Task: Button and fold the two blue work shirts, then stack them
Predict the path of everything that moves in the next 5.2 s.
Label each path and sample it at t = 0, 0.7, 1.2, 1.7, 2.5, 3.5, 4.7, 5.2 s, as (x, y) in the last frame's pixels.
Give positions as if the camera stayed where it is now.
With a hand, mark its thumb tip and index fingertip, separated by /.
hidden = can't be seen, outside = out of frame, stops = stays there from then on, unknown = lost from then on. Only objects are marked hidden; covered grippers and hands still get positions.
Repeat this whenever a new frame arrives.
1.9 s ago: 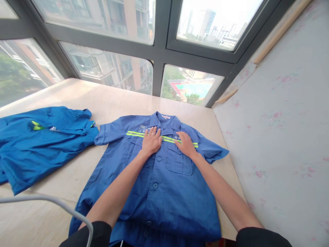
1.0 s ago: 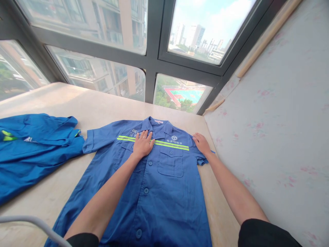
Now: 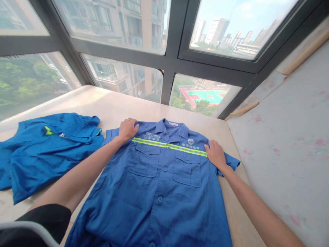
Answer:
blue work shirt with yellow chest stripe: (162, 184) (162, 179) (161, 181) (162, 186) (166, 193) (162, 188) (161, 191) (161, 188)
left hand: (138, 125)/(137, 122) (133, 120)/(129, 122) (135, 121)/(128, 121) (185, 168)/(183, 154) (184, 166)/(182, 153) unknown
right hand: (206, 145)/(207, 141) (207, 144)/(208, 138) (210, 143)/(210, 140) (228, 153)/(232, 150) (226, 150)/(230, 151) (234, 157)/(231, 159) (240, 152)/(236, 147) (240, 142)/(234, 146)

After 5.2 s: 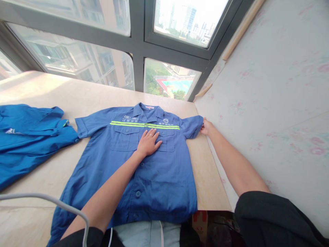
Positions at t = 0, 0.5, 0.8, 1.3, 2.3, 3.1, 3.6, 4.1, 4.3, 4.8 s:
right hand: (202, 117)/(198, 121) (193, 139)/(195, 132) (199, 136)/(200, 131) (197, 122)/(201, 124) (168, 137)/(172, 128) (178, 118)/(173, 120) (171, 115)/(169, 110) (167, 117)/(171, 112) (176, 118)/(175, 114) (186, 142)/(183, 137)

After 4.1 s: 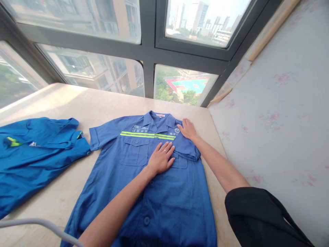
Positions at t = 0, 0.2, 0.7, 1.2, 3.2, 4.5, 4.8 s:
right hand: (179, 125)/(182, 119) (188, 127)/(188, 122) (201, 157)/(197, 150) (203, 153)/(201, 150) (121, 151)/(122, 140) (145, 131)/(149, 128) (128, 124)/(127, 117)

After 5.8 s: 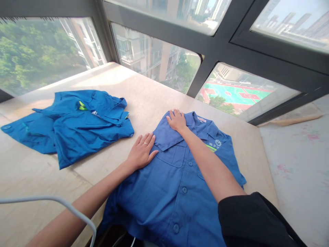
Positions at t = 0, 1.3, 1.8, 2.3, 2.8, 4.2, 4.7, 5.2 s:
blue work shirt with yellow chest stripe: (184, 181) (183, 181) (182, 182) (182, 181) (183, 182) (181, 174) stops
left hand: (157, 151)/(155, 137) (144, 136)/(147, 133) (142, 134)/(142, 134) (155, 143)/(156, 134) (156, 146)/(154, 134) (158, 141)/(154, 130) stops
right hand: (167, 117)/(170, 110) (162, 138)/(164, 129) (155, 143)/(157, 132) (158, 128)/(159, 119) (161, 120)/(165, 112) (193, 124)/(195, 121) (198, 120)/(199, 116) (197, 120)/(201, 119)

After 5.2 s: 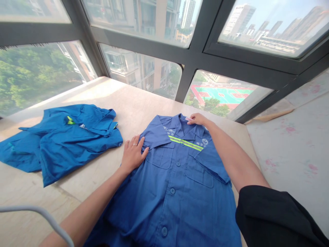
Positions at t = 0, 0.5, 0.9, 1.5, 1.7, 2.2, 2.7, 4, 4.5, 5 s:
right hand: (186, 124)/(190, 122) (180, 118)/(184, 119) (179, 117)/(186, 119) (191, 121)/(197, 123) (195, 125)/(199, 124) (197, 122)/(201, 123) (199, 124)/(200, 121) (208, 131)/(206, 130) (211, 129)/(209, 131) (202, 128)/(202, 125)

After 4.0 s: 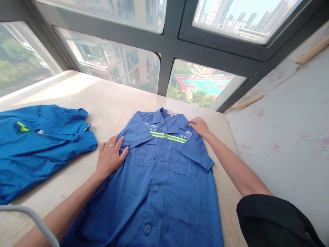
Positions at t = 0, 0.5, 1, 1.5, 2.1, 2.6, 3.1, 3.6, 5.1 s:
blue work shirt with yellow chest stripe: (157, 176) (159, 176) (159, 176) (161, 173) (164, 167) (162, 172) (162, 174) (163, 177) (159, 185)
left hand: (127, 147)/(123, 137) (127, 147)/(123, 137) (127, 147)/(123, 137) (128, 147)/(124, 135) (133, 137)/(128, 128) (133, 139)/(131, 130) (150, 205)/(155, 182) outside/(145, 233) outside
right hand: (191, 124)/(189, 123) (194, 122)/(192, 123) (185, 121)/(185, 118) (178, 124)/(182, 117) (179, 117)/(184, 111) (161, 169)/(165, 154) (168, 181)/(170, 166) outside/(166, 230) outside

